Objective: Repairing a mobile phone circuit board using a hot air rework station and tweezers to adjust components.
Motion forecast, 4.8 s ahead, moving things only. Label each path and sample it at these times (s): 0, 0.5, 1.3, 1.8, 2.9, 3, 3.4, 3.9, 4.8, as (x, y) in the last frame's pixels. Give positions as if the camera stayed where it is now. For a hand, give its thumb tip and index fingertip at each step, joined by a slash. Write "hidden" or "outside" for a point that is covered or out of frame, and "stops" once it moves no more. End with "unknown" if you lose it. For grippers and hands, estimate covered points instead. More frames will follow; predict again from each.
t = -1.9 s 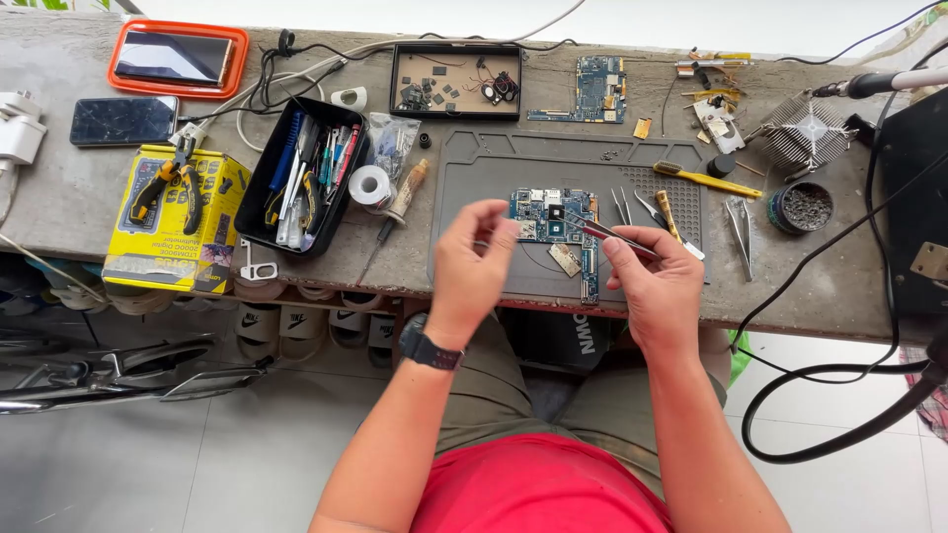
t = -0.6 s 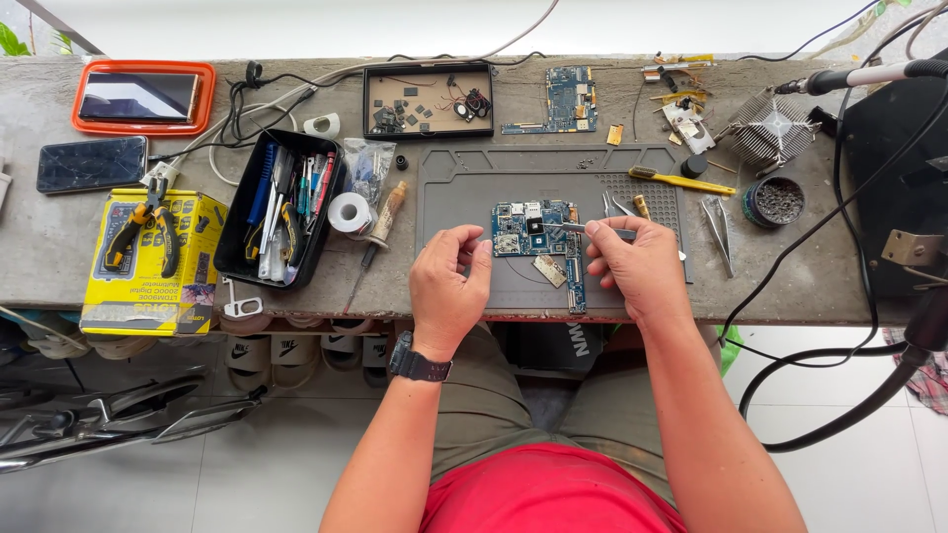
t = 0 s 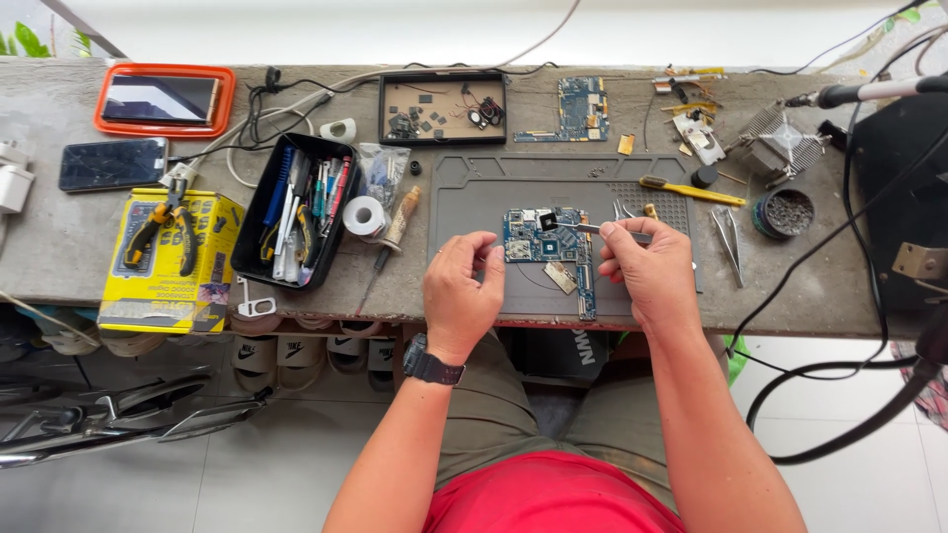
red-handled tweezers: (598, 230) (492, 100) (566, 183) hidden (492, 274) (497, 282) (532, 291) (539, 299) (563, 291)
small black square chip: (548, 221) (442, 103) hidden hidden hidden hidden hidden hidden hidden
left hand: (497, 248)/(494, 242) (499, 250)/(498, 248) (499, 249)/(500, 246) (565, 277)/(578, 263) (507, 274)/(501, 279) (525, 285)/(509, 285) (549, 299)/(539, 298) (556, 304)/(546, 301) (572, 293)/(564, 283)
right hand: (605, 223)/(608, 231) (494, 93)/(497, 103) (553, 176)/(554, 176) (570, 291)/(576, 281) (574, 310)/(600, 270) (575, 307)/(600, 270) (582, 300)/(605, 267) (587, 301)/(604, 278) (593, 295)/(607, 309)

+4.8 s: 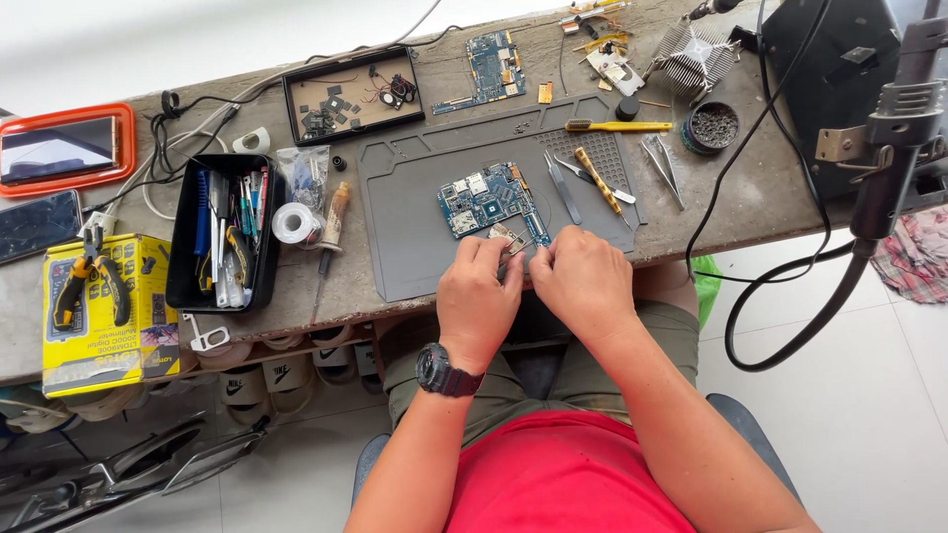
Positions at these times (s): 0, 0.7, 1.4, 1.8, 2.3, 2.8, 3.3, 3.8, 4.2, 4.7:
blue L-shaped circuit board: (489, 200) (483, 196) (481, 187) (477, 191) (463, 196) (466, 196) (466, 195) (486, 183) stops
red-handled tweezers: (508, 256) (493, 257) (483, 247) (429, 246) (429, 248) (427, 248) (403, 248) (491, 261) (602, 288) (625, 273)
small metal shield plate: (504, 237) (487, 235) (488, 235) (432, 233) (434, 239) (430, 240) (439, 246) (439, 246) (439, 246) hidden
left hand: (518, 256)/(507, 248) (490, 260)/(489, 254) (493, 255)/(474, 252) (448, 247)/(427, 252) (445, 251)/(431, 248) (443, 252)/(429, 250) (432, 250)/(415, 231) (514, 266)/(508, 244) (625, 292)/(625, 272) (652, 281)/(649, 261)
right hand: (542, 253)/(559, 264) (534, 247)/(555, 251) (545, 218)/(545, 210) (542, 222)/(543, 215) (517, 247)/(525, 230) (518, 255)/(532, 237) (518, 253)/(530, 238) (684, 225)/(680, 218) (946, 226)/outside outside

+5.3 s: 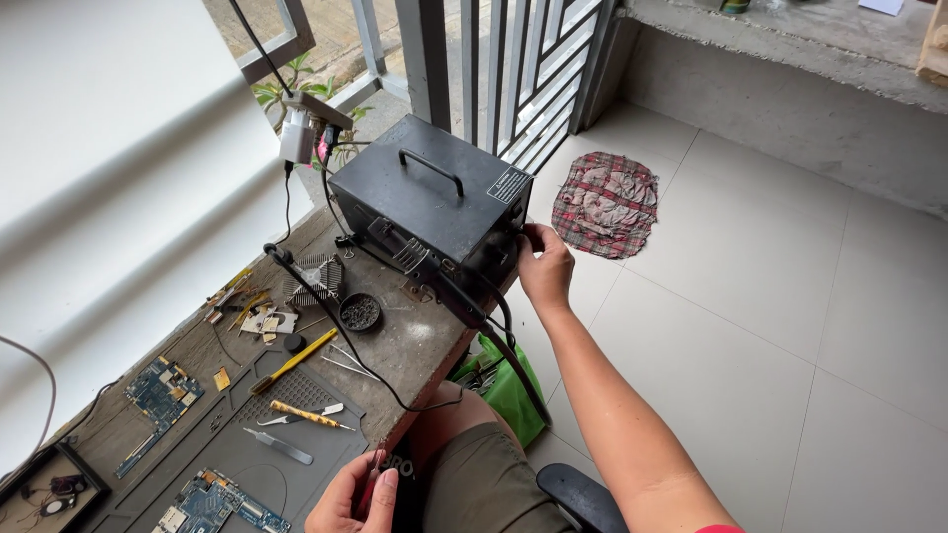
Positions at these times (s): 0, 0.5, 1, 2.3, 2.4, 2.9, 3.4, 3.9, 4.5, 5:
red-handled tweezers: (369, 486) (376, 475) (354, 491) outside outside outside outside outside outside outside
black hot air gun with hose: (440, 283) (440, 283) (447, 289) (332, 415) (255, 472) outside outside outside outside outside
left hand: (393, 471)/(382, 452) (402, 461)/(393, 444) (380, 478)/(373, 461) outside outside outside outside outside outside outside
right hand: (522, 236)/(524, 228) (473, 356)/(469, 358) (493, 312)/(480, 302) (427, 365)/(417, 347) (347, 401)/(314, 375) outside/(76, 522) outside/(21, 482) outside outside outside/(0, 486)

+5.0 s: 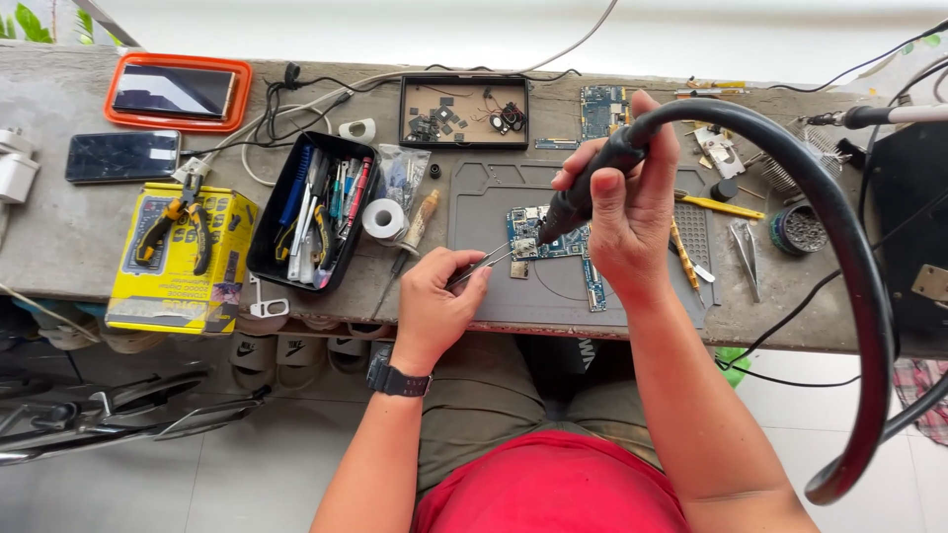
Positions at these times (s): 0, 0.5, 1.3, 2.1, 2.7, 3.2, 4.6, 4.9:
red-handled tweezers: (474, 266) (477, 273) (475, 271) (472, 273) (472, 279) (474, 280) (525, 307) (511, 295)
black hot air gun with hose: (592, 182) (580, 187) (580, 182) (562, 181) (572, 189) (574, 170) (641, 194) (622, 186)
left hand: (484, 270)/(484, 258) (486, 274)/(485, 267) (483, 272)/(484, 269) (474, 276)/(474, 267) (476, 280)/(473, 279) (477, 279)/(474, 281) (528, 317)/(544, 298) (510, 309)/(513, 276)
right hand: (606, 175)/(634, 105) (587, 188)/(610, 114) (587, 180)/(614, 106) (568, 171)/(592, 102) (578, 181)/(602, 110) (579, 159)/(602, 91) (662, 185)/(705, 111) (641, 173)/(682, 103)

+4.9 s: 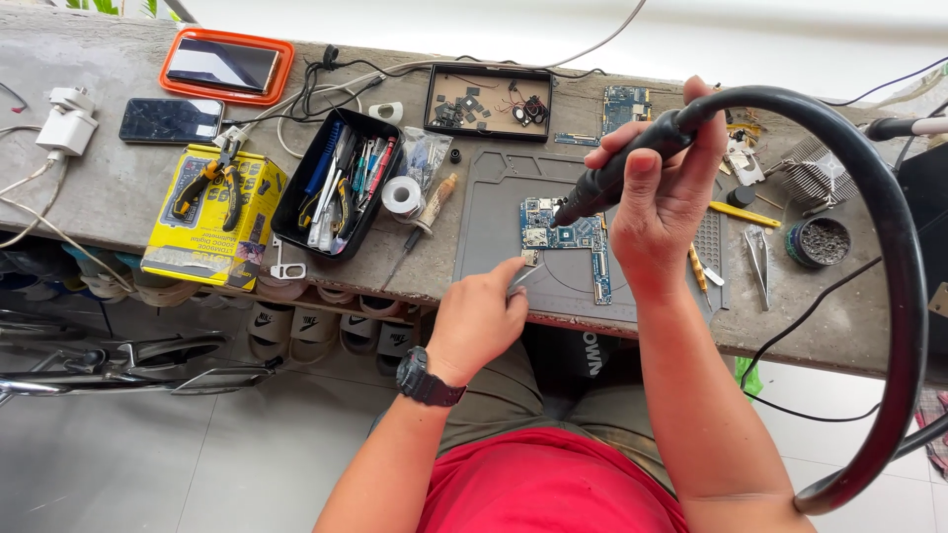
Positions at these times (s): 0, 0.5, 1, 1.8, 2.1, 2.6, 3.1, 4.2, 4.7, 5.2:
red-handled tweezers: (517, 280) (517, 285) (486, 252) (487, 258) (487, 259) (482, 265) (486, 260) (476, 233) (467, 240) (468, 226)
black hot air gun with hose: (625, 167) (610, 167) (595, 180) (601, 177) (597, 171) (584, 183) (595, 175) (576, 171) (583, 164) (578, 174)
left hand: (514, 292)/(520, 262) (518, 298)/(527, 270) (485, 259)/(475, 260) (490, 258)/(489, 255) (493, 261)/(492, 255) (493, 269)/(490, 261) (490, 264)/(486, 259) (470, 249)/(483, 252) (471, 268)/(476, 290) (459, 246)/(471, 255)
right hand: (644, 154)/(689, 89) (624, 155)/(663, 94) (603, 176)/(633, 111) (603, 178)/(652, 109) (604, 168)/(652, 101) (589, 180)/(633, 112) (597, 171)/(641, 102) (590, 162)/(631, 97) (599, 158)/(642, 94) (593, 164)/(633, 102)

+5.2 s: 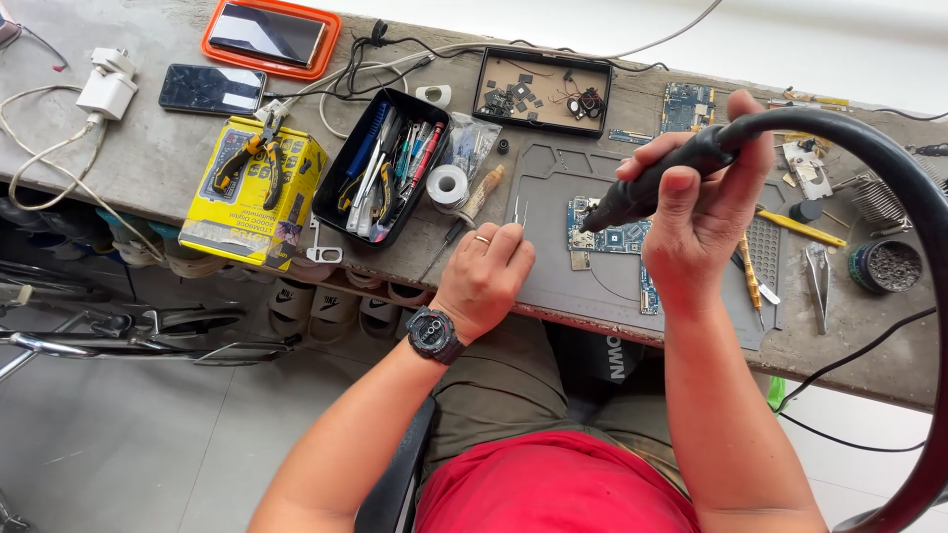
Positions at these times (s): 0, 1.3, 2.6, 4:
red-handled tweezers: (518, 222) (523, 234) (523, 241) (527, 249)
left hand: (507, 242)/(519, 252) (530, 239)/(529, 224) (524, 248)/(530, 240) (525, 254)/(530, 248)
right hand: (682, 170)/(734, 104) (678, 168)/(727, 103) (669, 164)/(714, 97) (675, 152)/(723, 88)

